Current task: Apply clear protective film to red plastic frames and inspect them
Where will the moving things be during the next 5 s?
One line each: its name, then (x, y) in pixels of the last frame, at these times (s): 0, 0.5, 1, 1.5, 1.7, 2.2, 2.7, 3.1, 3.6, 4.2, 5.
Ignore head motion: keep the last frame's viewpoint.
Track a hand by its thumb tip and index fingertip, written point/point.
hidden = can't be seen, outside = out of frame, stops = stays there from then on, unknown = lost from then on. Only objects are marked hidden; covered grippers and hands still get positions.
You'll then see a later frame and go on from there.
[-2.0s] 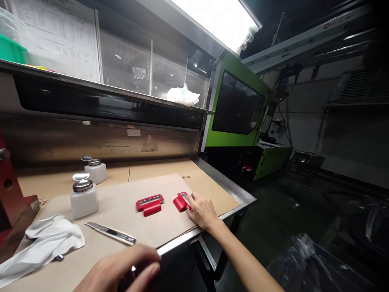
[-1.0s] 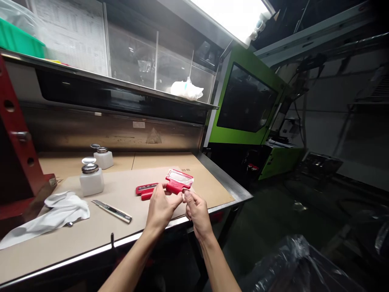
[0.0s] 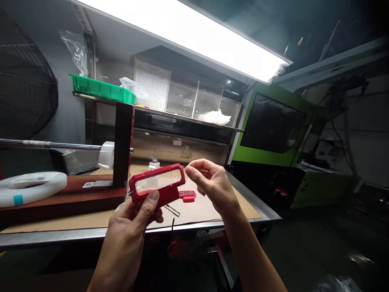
red plastic frame with window: (157, 186) (153, 184) (149, 177) (145, 174) (147, 173) (149, 166) (151, 164) (170, 123) (187, 97) (188, 96) (180, 97)
left hand: (159, 191)/(158, 190) (154, 193)/(153, 189) (154, 185)/(154, 185) (149, 180)/(149, 181) (151, 179)/(150, 180) (150, 172)/(154, 176) (155, 165)/(155, 170) (167, 127)/(171, 132) (183, 97)/(190, 104) (185, 96)/(189, 109) (177, 100)/(179, 116)
right hand: (187, 169)/(187, 173) (180, 171)/(183, 176) (160, 196)/(158, 198) (178, 153)/(171, 167) (177, 156)/(172, 168) (185, 149)/(175, 161) (182, 149)/(179, 163) (182, 123)/(183, 140) (232, 90)/(211, 108) (245, 79)/(218, 105) (225, 90)/(215, 111)

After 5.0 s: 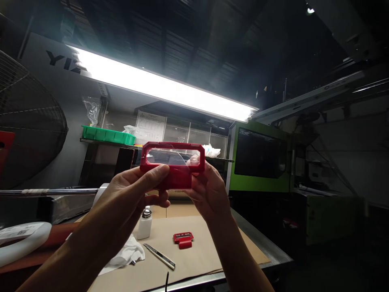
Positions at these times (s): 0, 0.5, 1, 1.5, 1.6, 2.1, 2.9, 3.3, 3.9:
red plastic frame with window: (173, 164) (172, 175) (173, 178) (173, 180) (170, 179) (166, 179) (151, 204) (169, 174) (171, 129)
left hand: (171, 169)/(173, 172) (169, 176)/(173, 184) (168, 180)/(177, 181) (169, 181)/(176, 179) (167, 180)/(173, 180) (165, 180)/(171, 184) (147, 206)/(154, 206) (168, 178)/(172, 182) (167, 134)/(176, 135)
right hand: (200, 158)/(195, 170) (194, 167)/(190, 161) (189, 169)/(192, 162) (193, 167)/(190, 168) (191, 169)/(189, 171) (194, 170)/(185, 177) (169, 198)/(167, 203) (170, 182)/(165, 183) (173, 148)/(166, 146)

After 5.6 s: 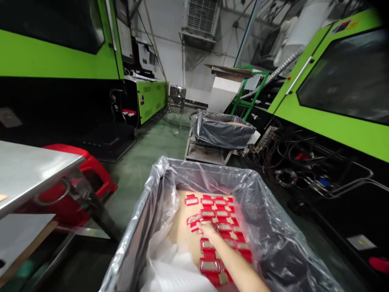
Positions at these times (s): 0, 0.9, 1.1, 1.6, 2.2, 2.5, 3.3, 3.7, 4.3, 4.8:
red plastic frame with window: (195, 221) (191, 215) (191, 215) (191, 215) (191, 215) (191, 215) hidden hidden hidden hidden
red plastic frame with window: hidden (210, 219) (210, 219) (210, 221) outside hidden hidden hidden hidden hidden

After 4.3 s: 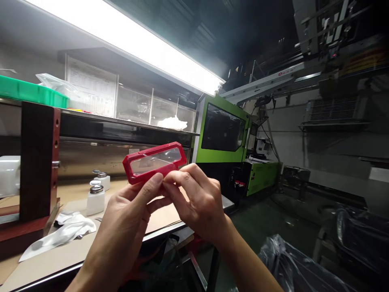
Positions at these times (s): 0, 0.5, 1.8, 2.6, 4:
red plastic frame with window: (155, 165) (153, 164) (137, 166) (151, 115) (52, 173)
left hand: (163, 173)/(167, 173) (158, 172)/(161, 171) (134, 180)/(143, 175) (149, 126)/(161, 125) (41, 176)/(48, 206)
right hand: (168, 185)/(163, 182) (186, 146)/(179, 159) (161, 150)/(154, 159) (160, 124)/(162, 134) (122, 188)/(121, 155)

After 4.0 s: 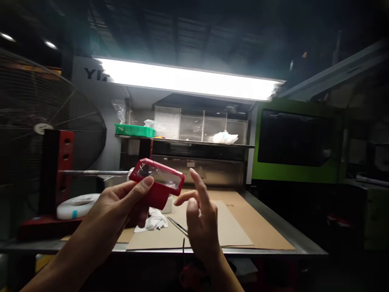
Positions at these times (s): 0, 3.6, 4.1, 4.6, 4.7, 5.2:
red plastic frame with window: hidden hidden hidden (251, 271) (226, 252) (190, 208)

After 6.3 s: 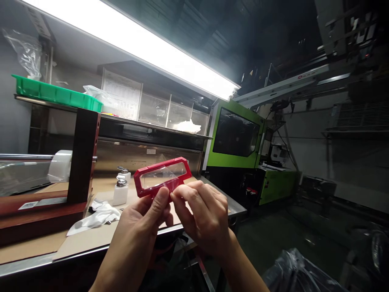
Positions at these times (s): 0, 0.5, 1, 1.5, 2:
red plastic frame with window: (163, 178) (156, 171) (156, 161) (168, 111) (164, 95)
left hand: (166, 192)/(170, 201) (166, 180)/(165, 189) (165, 172)/(164, 184) (174, 124)/(177, 137) (176, 109)/(180, 123)
right hand: (175, 195)/(175, 197) (194, 163)/(192, 163) (184, 146)/(181, 155) (181, 123)/(184, 133) (180, 115)/(183, 126)

